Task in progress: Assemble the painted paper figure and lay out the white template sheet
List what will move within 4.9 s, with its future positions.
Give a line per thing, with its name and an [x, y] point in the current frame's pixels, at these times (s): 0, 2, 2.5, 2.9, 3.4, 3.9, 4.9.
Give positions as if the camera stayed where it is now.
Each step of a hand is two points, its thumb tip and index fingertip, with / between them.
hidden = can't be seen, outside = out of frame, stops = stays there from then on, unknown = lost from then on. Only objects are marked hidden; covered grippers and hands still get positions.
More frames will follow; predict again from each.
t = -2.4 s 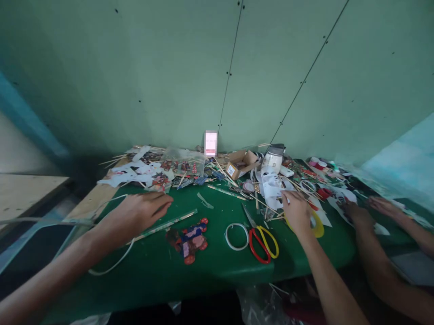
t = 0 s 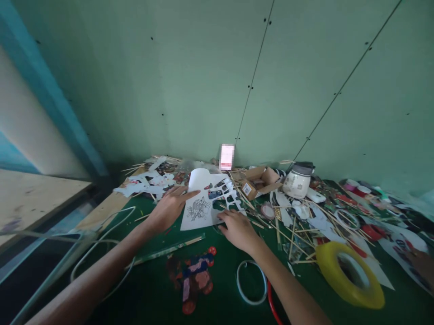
white template sheet with drawing and cut-outs: [209, 200] [247, 187] [245, 190] [251, 189] [231, 193] [215, 203] [210, 207]
clear plastic sheet with painted figure parts: hidden [195, 181] [192, 184] [192, 183] [176, 232] [164, 264] [171, 264]
left hand: [183, 198]/[199, 192] [178, 184]/[171, 179] [183, 172]/[175, 175] [191, 163]/[188, 162] [160, 206]/[161, 192] [166, 226]/[166, 203] [185, 245]/[183, 225]
right hand: [222, 226]/[218, 220] [260, 203]/[262, 195] [262, 201]/[261, 193] [265, 204]/[266, 191] [239, 217]/[236, 204] [219, 219]/[208, 215] [213, 241]/[211, 231]

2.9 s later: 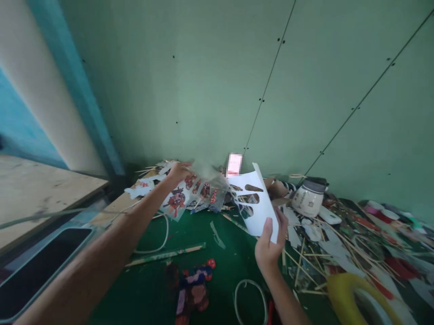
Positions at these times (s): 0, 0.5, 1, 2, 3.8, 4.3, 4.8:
white template sheet with drawing and cut-outs: [255, 202] [233, 206] [217, 214] [213, 216] [213, 247] [228, 228] [207, 205]
clear plastic sheet with painted figure parts: [197, 190] [176, 239] [162, 270] [174, 279] stops
left hand: [198, 171]/[195, 169] [163, 212]/[166, 198] [167, 232]/[170, 208] [185, 254]/[184, 233] [194, 251]/[215, 248] [195, 232]/[202, 232] [186, 204]/[181, 211]
right hand: [269, 220]/[271, 206] [240, 231]/[237, 218] [221, 231]/[209, 225] [212, 253]/[211, 242] [230, 226]/[233, 234] [228, 223]/[230, 224] [231, 224]/[228, 224]

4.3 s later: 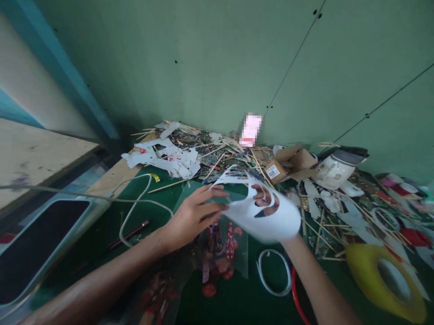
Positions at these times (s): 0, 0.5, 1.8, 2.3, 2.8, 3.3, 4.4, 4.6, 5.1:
white template sheet with drawing and cut-outs: [261, 206] [230, 177] [230, 192] [241, 195] [246, 197] stops
left hand: [221, 209]/[229, 209] [204, 175]/[198, 182] [206, 209]/[213, 199] [208, 210]/[216, 196] [206, 211]/[212, 196] [204, 200]/[211, 199] [206, 199]/[211, 200] [201, 196]/[212, 198] [197, 195]/[207, 204]
right hand: [256, 199]/[256, 198] [268, 203]/[261, 201] [277, 251]/[266, 238] [240, 209]/[239, 213] [245, 216]/[241, 210] [245, 212]/[247, 200] [274, 212]/[264, 216] [272, 207]/[262, 212] [255, 213]/[246, 221]

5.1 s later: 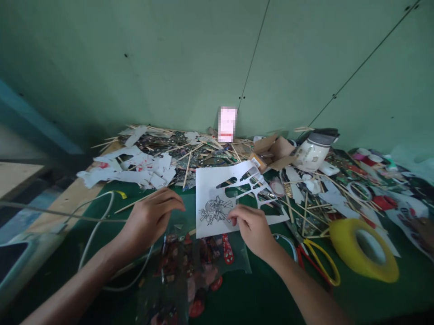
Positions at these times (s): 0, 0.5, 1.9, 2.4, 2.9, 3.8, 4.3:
white template sheet with drawing and cut-outs: [229, 199] [231, 199] [240, 217] [236, 225] [229, 212] [219, 196] [218, 199]
left hand: [170, 205]/[183, 212] [163, 206]/[167, 222] [195, 225]/[206, 208] [198, 222]/[208, 201] [204, 218]/[205, 219] [181, 198]/[179, 203] [180, 198]/[176, 193]
right hand: [237, 211]/[228, 222] [235, 213]/[222, 204] [226, 210]/[227, 195] [226, 217]/[221, 205] [232, 212]/[226, 204] [323, 255]/[316, 247] [300, 216]/[294, 211]

